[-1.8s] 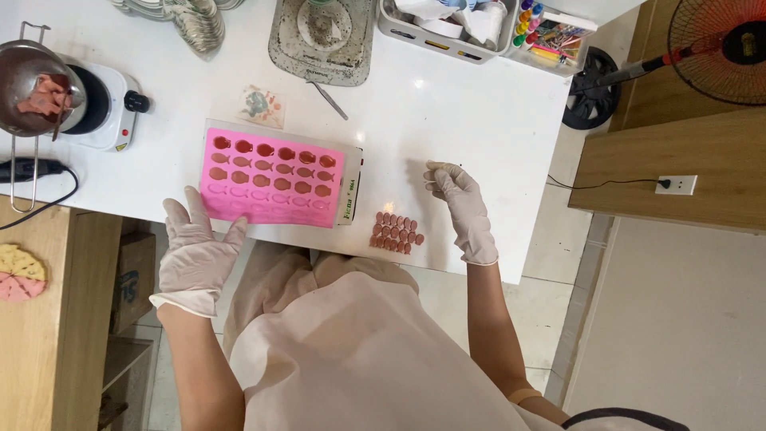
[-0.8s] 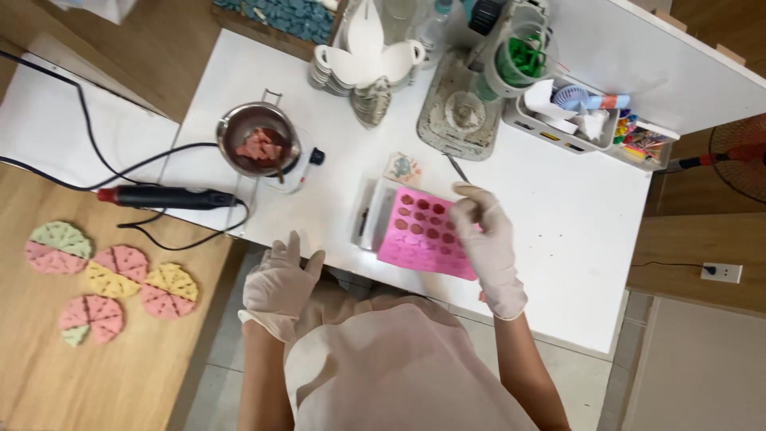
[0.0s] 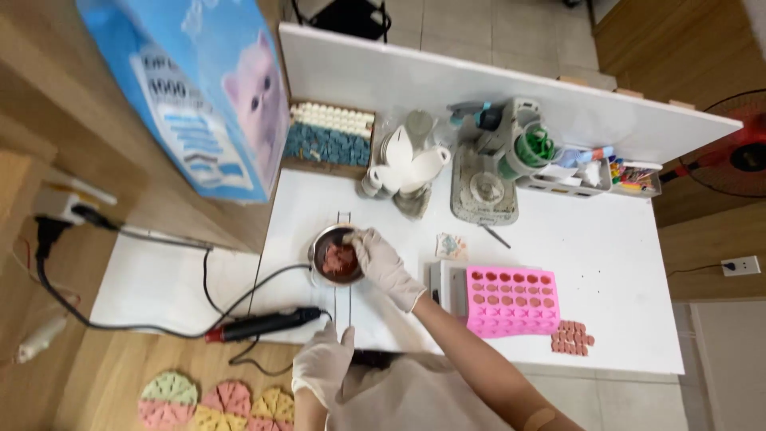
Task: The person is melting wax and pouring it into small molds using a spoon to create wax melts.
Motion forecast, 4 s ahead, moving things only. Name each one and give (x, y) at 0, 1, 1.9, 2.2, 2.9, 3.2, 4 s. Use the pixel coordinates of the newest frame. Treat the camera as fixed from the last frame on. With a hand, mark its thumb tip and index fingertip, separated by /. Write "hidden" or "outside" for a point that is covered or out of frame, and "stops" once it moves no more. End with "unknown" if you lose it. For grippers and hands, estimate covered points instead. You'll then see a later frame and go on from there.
long gold spoon: (347, 245) (346, 261) (345, 267) (349, 261) (367, 264) (365, 253) (356, 242)
right hand: (357, 243)/(351, 240) (353, 256)/(349, 255) (350, 259)/(347, 258) (356, 257)/(351, 259) (377, 257)/(367, 258) (373, 244)/(372, 247) (362, 239)/(359, 239)

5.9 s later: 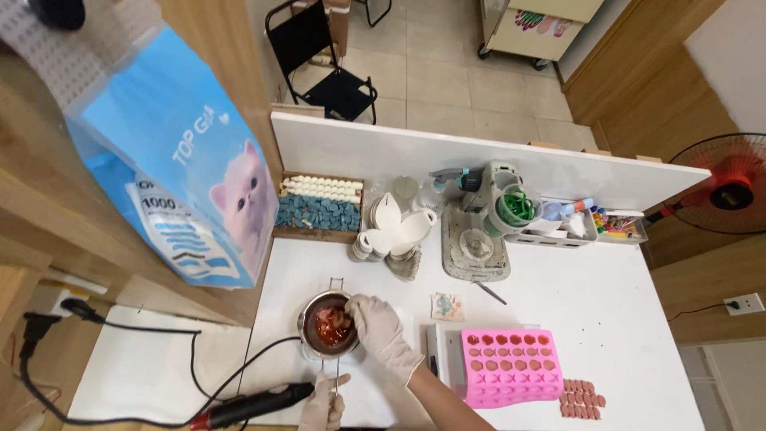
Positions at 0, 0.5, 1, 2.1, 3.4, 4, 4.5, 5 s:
steel melting pot with wire handle: (329, 324) hidden hidden (311, 304) (385, 254) (533, 244) (550, 247) (537, 253)
long gold spoon: (346, 314) (344, 313) (354, 316) (342, 297) (422, 301) (498, 314) (501, 318) (495, 324)
right hand: (356, 306)/(354, 306) (352, 307)/(351, 308) (360, 312)/(358, 313) (350, 289)/(349, 290) (464, 306)/(449, 308) (535, 320)/(516, 320) (538, 325)/(520, 325) (539, 333)/(520, 332)

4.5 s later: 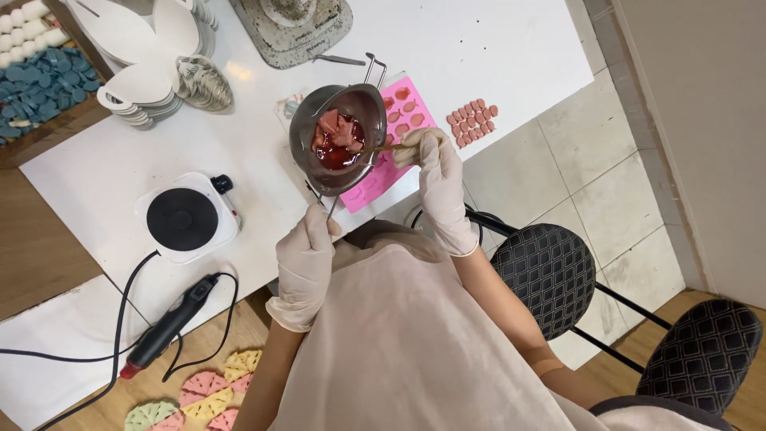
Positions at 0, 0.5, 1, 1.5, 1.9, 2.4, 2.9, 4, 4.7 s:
steel melting pot with wire handle: (339, 138) (333, 139) (314, 143) (300, 146) (286, 142) (280, 140) (277, 140) (278, 142) (258, 140)
long gold spoon: (381, 147) (378, 156) (381, 158) (380, 160) (377, 162) (372, 166) (374, 159) (339, 151) (355, 149)
left hand: (321, 215)/(331, 229) (307, 207)/(327, 237) (293, 210)/(315, 239) (280, 213)/(303, 242) (267, 209)/(293, 238) (263, 206)/(289, 234) (263, 208)/(288, 235) (263, 212)/(287, 238) (247, 208)/(274, 235)
right hand: (430, 138)/(409, 142) (434, 144)/(412, 150) (432, 149)/(411, 153) (434, 155)/(413, 157) (432, 156)/(413, 160) (414, 170)/(401, 170) (424, 158)/(406, 159) (395, 139)/(376, 145) (406, 142)/(386, 145)

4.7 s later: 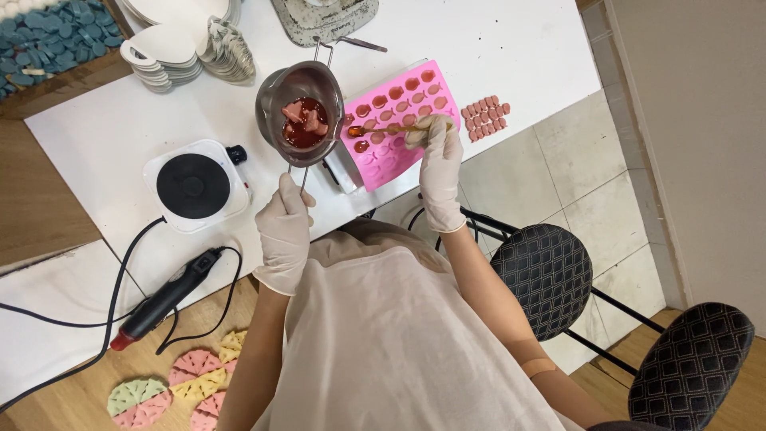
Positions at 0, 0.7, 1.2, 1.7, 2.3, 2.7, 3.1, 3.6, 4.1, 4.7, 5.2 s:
steel melting pot with wire handle: (300, 114) (301, 109) (308, 106) (335, 107) (335, 106) (326, 105) (327, 104) (328, 104) (352, 109) (348, 108) (337, 105)
long gold spoon: (389, 129) (383, 133) (388, 117) (381, 123) (396, 126) (413, 128) (414, 127) (417, 124) (398, 128) (405, 131) (417, 138)
left hand: (286, 179)/(308, 208) (287, 176)/(310, 204) (293, 174)/(314, 204) (315, 177)/(327, 196) (315, 173)/(328, 189) (308, 169)/(323, 196) (306, 168)/(322, 197) (309, 170)/(324, 197) (328, 174)/(338, 187) (326, 173)/(337, 189) (317, 168)/(329, 197)
right hand: (439, 123)/(418, 127) (416, 137)/(409, 138) (445, 107)/(422, 113) (428, 114)/(408, 117) (447, 115)/(426, 122) (461, 121)/(440, 125) (456, 125)/(439, 127) (456, 123)/(441, 128) (446, 121)/(427, 125) (455, 122)/(434, 127) (467, 133)/(447, 137)

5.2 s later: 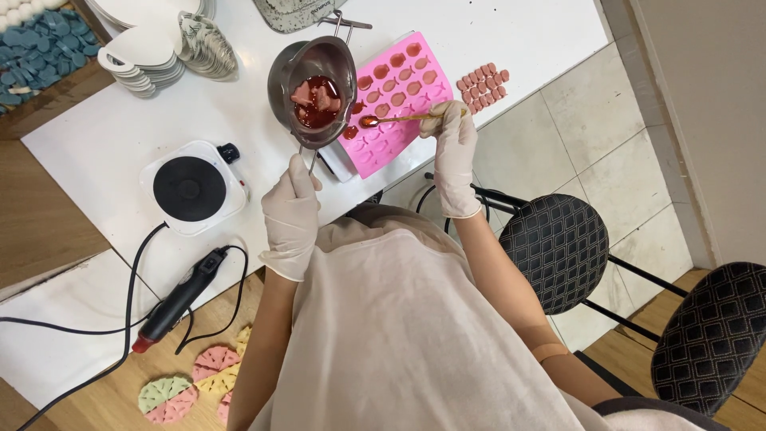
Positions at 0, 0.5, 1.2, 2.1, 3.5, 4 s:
steel melting pot with wire handle: (312, 92) (311, 92) (314, 93) (337, 94) stops
long gold spoon: (403, 119) (406, 116) (407, 115) (385, 110) (413, 121) (387, 109)
left hand: (297, 160)/(315, 188) (295, 161)/(314, 190) (298, 161)/(316, 191) (317, 164)/(329, 185) stops
right hand: (455, 108)/(435, 114) (454, 109)/(436, 114) (449, 111)/(435, 116) (438, 94)/(415, 103) (449, 120)/(437, 125) (442, 97)/(422, 102)

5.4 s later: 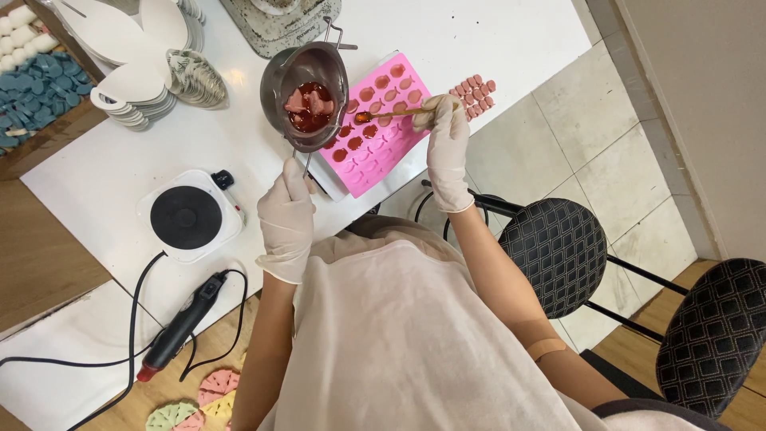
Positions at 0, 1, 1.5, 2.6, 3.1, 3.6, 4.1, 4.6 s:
steel melting pot with wire handle: (305, 96) (309, 93) (316, 92) (330, 92) (316, 86) (322, 87) (323, 86) (347, 87)
long gold spoon: (400, 114) (398, 110) (402, 102) (399, 106) (414, 102) (407, 108) (417, 99) (391, 106)
left hand: (291, 164)/(310, 188) (291, 160)/(311, 191) (300, 161)/(316, 182) (311, 159)/(329, 181) (299, 154)/(319, 179) (304, 154)/(323, 181) (307, 154)/(322, 165) (325, 155)/(332, 163)
right hand: (446, 102)/(427, 109) (432, 108)/(421, 112) (453, 91)/(432, 98) (449, 92)/(427, 100) (464, 92)/(443, 98) (440, 108)/(432, 111) (458, 91)/(441, 97) (439, 93)/(420, 100)

